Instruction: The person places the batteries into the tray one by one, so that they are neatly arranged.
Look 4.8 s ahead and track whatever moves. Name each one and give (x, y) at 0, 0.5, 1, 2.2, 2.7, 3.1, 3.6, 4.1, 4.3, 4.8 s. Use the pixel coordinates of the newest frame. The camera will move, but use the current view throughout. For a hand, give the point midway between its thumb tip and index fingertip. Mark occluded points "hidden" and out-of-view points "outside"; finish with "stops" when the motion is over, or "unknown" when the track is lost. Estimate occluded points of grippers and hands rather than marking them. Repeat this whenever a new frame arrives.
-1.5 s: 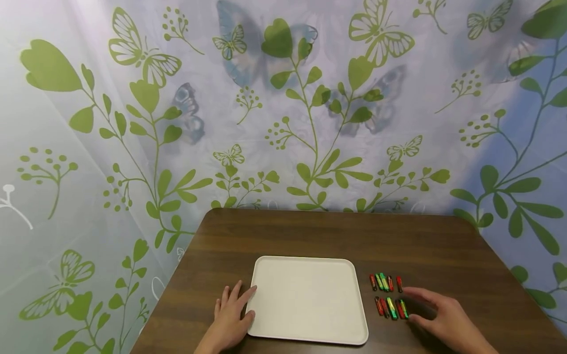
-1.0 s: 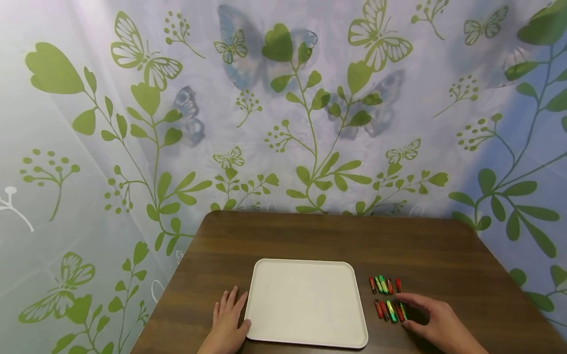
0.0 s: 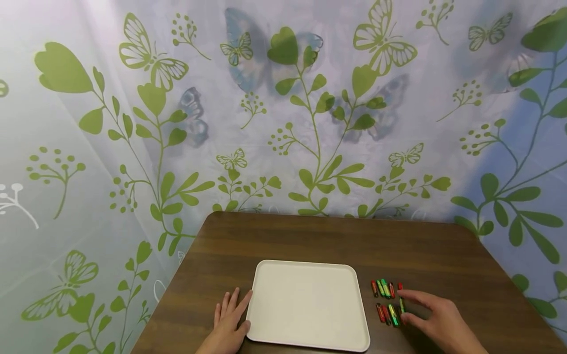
green and yellow battery: (402, 306) (375, 288) (344, 278) (271, 284) (264, 289) (260, 291) stops
right hand: (402, 308) (375, 289) (347, 279) (272, 285) (263, 290) (259, 293) (254, 292) (259, 292) (267, 291) (290, 284)

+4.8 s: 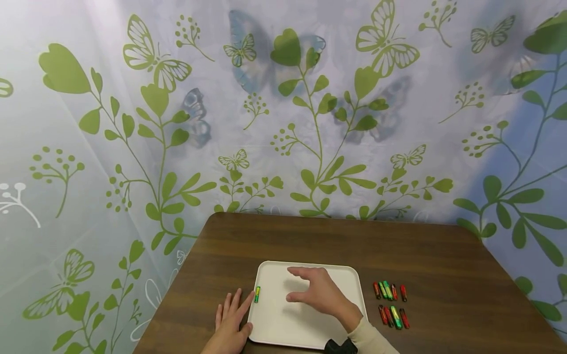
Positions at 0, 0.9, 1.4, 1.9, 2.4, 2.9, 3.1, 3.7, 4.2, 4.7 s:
red and black battery: (405, 318) (405, 318) (405, 318) (405, 318) (405, 318) (405, 318) (405, 318) (402, 316) (401, 308) (386, 297)
right hand: (291, 285) (332, 294) (359, 304) (382, 307) (405, 313) (407, 317) (406, 317) (404, 318) (403, 312) (389, 299)

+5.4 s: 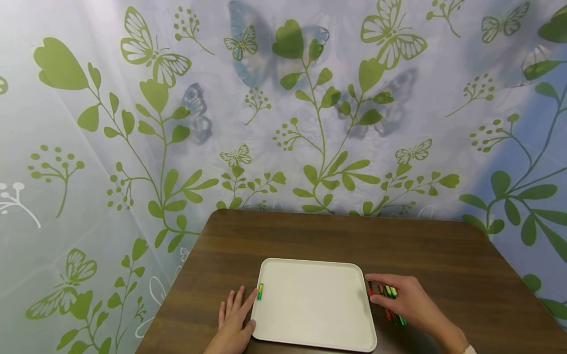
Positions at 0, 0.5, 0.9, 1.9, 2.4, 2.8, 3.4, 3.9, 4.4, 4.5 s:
red and black battery: (370, 289) (353, 283) (337, 282) (292, 281) (277, 286) (269, 290) stops
right hand: (373, 290) (356, 286) (339, 283) (294, 283) (279, 287) (270, 290) (264, 291) (262, 292) (269, 288) (271, 288)

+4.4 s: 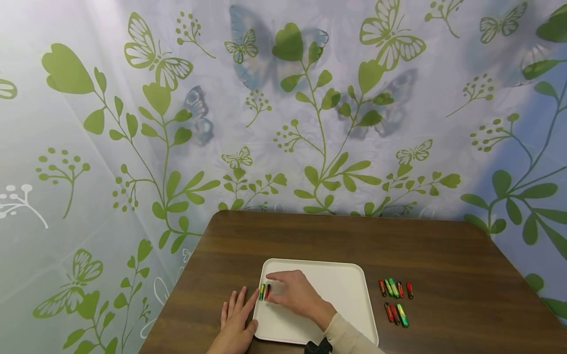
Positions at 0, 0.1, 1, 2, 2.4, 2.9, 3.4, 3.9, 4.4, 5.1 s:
right hand: (270, 289) (273, 288) (297, 292) (341, 295) (357, 298) (378, 301) (396, 306) (408, 313) (405, 315) (403, 311)

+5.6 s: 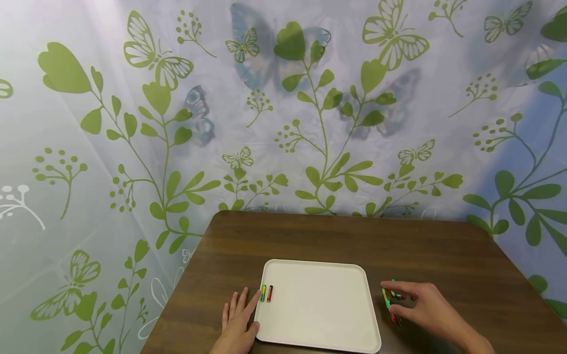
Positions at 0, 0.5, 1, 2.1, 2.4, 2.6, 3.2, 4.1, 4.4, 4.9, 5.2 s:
green and yellow battery: (387, 298) (365, 289) (339, 282) (299, 289) (292, 291) (288, 292) (280, 293) (273, 292) stops
right hand: (389, 298) (366, 289) (341, 284) (300, 289) (294, 291) (290, 292) (281, 293) (272, 294) (272, 293) (289, 285) (302, 286)

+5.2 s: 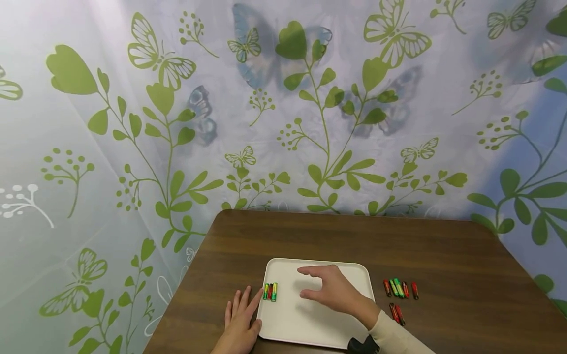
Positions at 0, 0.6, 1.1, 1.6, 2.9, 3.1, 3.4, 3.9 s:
red and black battery: (400, 315) (400, 315) (400, 315) (400, 315) (391, 296) (381, 291) (363, 284) (337, 279)
right hand: (303, 284) (351, 292) (387, 305) (400, 313) (394, 298) (383, 293) (365, 286) (339, 281)

